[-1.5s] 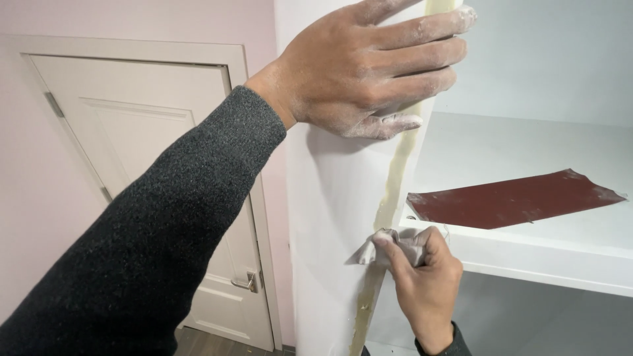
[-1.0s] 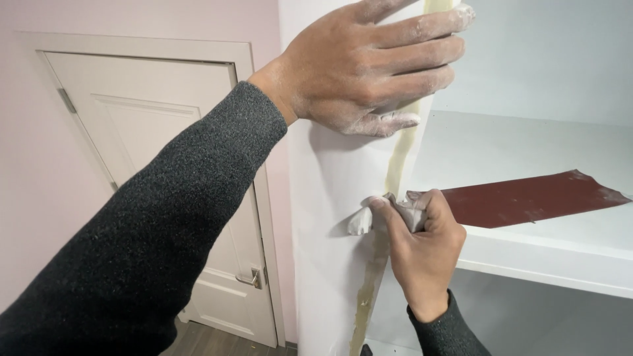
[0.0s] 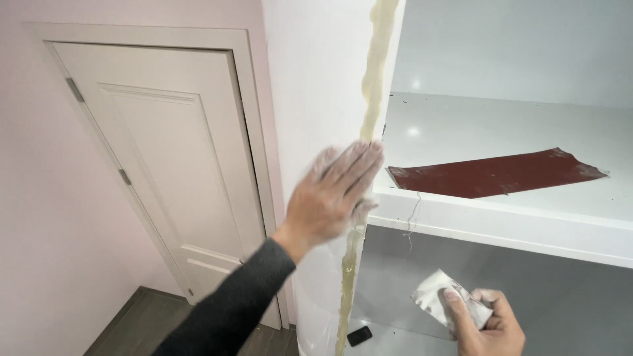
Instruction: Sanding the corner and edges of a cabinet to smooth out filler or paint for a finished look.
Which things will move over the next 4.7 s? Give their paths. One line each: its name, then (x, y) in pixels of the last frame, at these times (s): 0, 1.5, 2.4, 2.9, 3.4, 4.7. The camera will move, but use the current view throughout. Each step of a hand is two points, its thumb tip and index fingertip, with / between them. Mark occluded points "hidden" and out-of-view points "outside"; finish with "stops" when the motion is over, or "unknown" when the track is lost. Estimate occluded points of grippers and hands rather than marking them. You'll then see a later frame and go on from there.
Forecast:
worn white-dusted sandpaper piece: (447, 301) (410, 336) outside hidden hidden hidden
long dark red sandpaper sheet: (494, 175) (494, 175) (494, 175) (488, 183) (549, 156) outside
left hand: (378, 197)/(381, 154) (390, 328)/(388, 309) outside/(280, 333) unknown
right hand: (452, 290)/(465, 306) (414, 347)/(412, 345) (504, 240)/(509, 232) (423, 187)/(419, 164) (463, 124)/(469, 104) (402, 341)/outside

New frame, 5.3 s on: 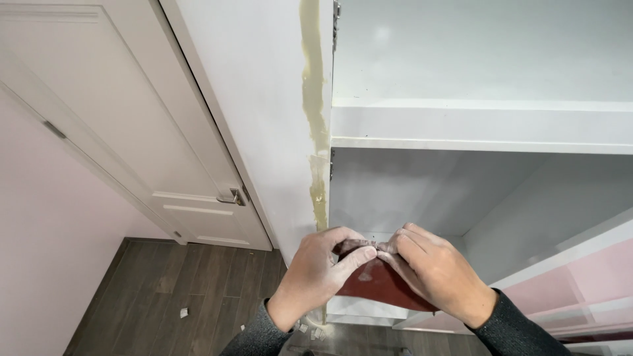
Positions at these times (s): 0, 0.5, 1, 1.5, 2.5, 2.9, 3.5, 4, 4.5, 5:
long dark red sandpaper sheet: (384, 284) (415, 279) (563, 42) (479, 50) stops
small dark red sandpaper piece: hidden (324, 256) (315, 294) (324, 236) (334, 228) (347, 252) (338, 253) (354, 239) (387, 156) (404, 157)
left hand: (376, 250)/(371, 257) (325, 226)/(329, 238) (317, 267)/(313, 284) (298, 212)/(312, 225) (314, 232)/(299, 199) (324, 251)/(314, 209) (298, 258)/(309, 239) (320, 237)/(325, 239) (284, 59)/(276, 13) (302, 135)/(330, 29)
right hand: (382, 254)/(401, 261) (338, 325)/(335, 314) outside outside (345, 229)/(351, 195) (344, 233)/(316, 255) (342, 235)/(341, 234) (343, 234)/(338, 229) (382, 140)/(373, 151) (389, 154)/(385, 150)

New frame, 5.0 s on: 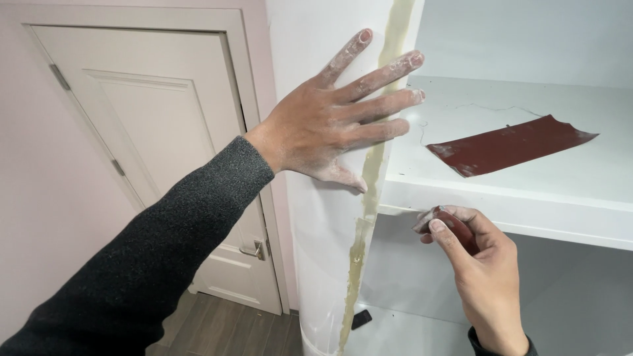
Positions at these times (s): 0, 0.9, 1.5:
small dark red sandpaper piece: (447, 227) (393, 178) (375, 186)
left hand: (360, 198)/(398, 125) (365, 114)/(403, 108) (368, 108)/(402, 106)
right hand: (434, 223)/(430, 220) (370, 168)/(382, 169) (357, 176)/(364, 186)

